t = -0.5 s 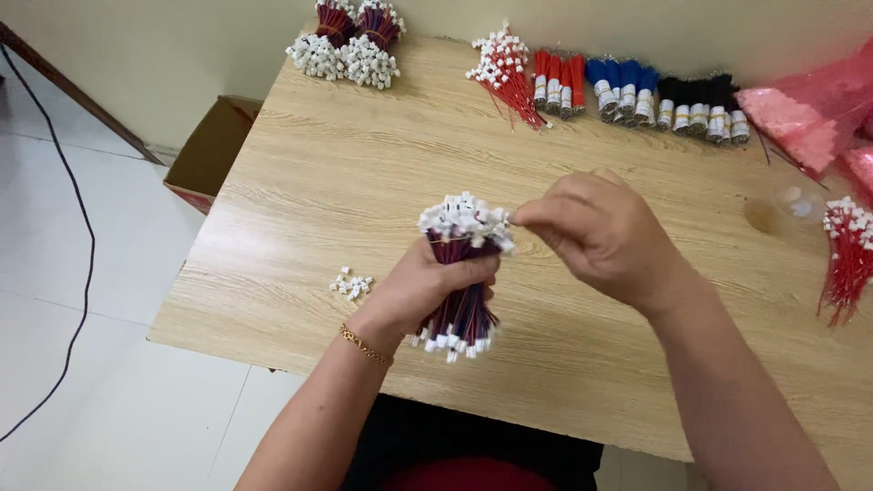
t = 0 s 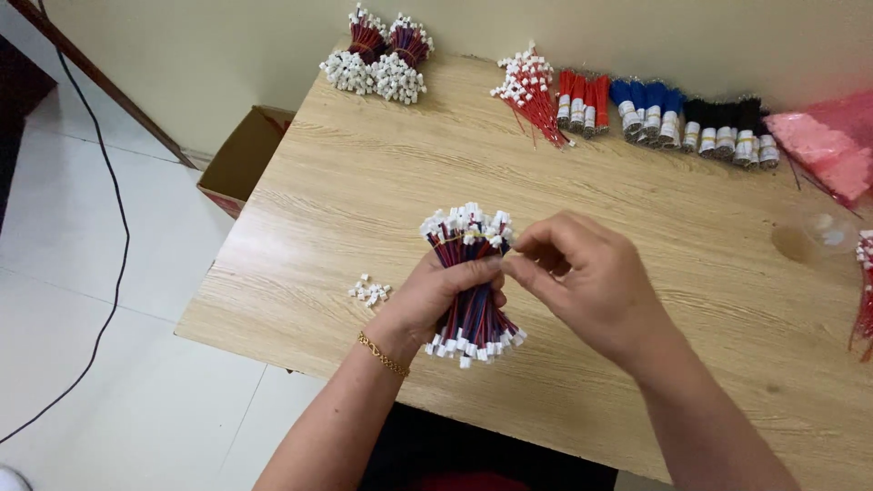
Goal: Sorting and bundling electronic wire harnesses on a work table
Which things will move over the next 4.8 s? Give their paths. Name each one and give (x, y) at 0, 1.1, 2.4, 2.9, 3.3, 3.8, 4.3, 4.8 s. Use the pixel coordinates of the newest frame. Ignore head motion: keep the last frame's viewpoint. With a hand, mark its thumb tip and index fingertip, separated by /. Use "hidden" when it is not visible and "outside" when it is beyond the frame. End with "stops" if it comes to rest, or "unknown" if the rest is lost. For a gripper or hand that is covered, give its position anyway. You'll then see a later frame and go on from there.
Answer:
red and blue wire bundle with white connectors: (469, 284) (471, 276) (485, 289) (498, 290) (506, 302) (501, 298) (511, 307) (519, 310)
thin yellow rubber band: (499, 252) (493, 288) (554, 312) (552, 292) (563, 308) (533, 302) (508, 298) (517, 307)
left hand: (500, 266)/(494, 265) (501, 253)/(499, 256) (517, 287)/(517, 282) (511, 310)/(519, 277) (516, 316)/(538, 281) (513, 322)/(512, 310) (544, 322)/(527, 298) (534, 318)/(526, 295)
right hand: (510, 260)/(516, 245) (575, 365)/(590, 389) (516, 362)/(543, 227) (512, 337)/(552, 230) (529, 329)/(570, 232) (491, 324)/(499, 278) (508, 279)/(506, 252) (545, 272)/(538, 258)

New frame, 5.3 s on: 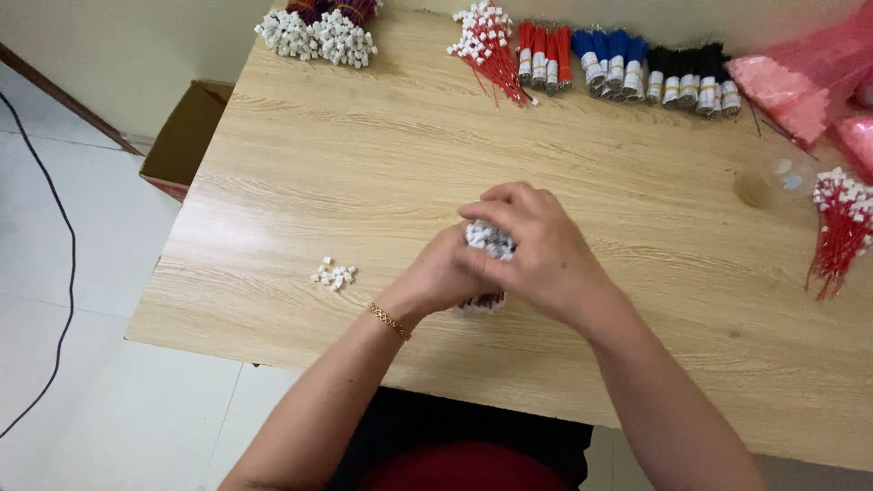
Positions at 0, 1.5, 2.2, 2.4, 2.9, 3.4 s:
red and blue wire bundle with white connectors: (484, 267) (462, 246) (423, 211) (423, 216) (420, 209) (405, 151)
left hand: (513, 294)/(498, 230) (492, 254)/(482, 220) (404, 182)/(434, 177) (400, 186)/(433, 182) (428, 177)/(427, 201) (420, 160)/(420, 149)
right hand: (459, 251)/(460, 210) (485, 177)/(458, 161) (557, 174)/(515, 133) (499, 187)/(470, 144) (521, 193)/(511, 146) (553, 188)/(568, 163)

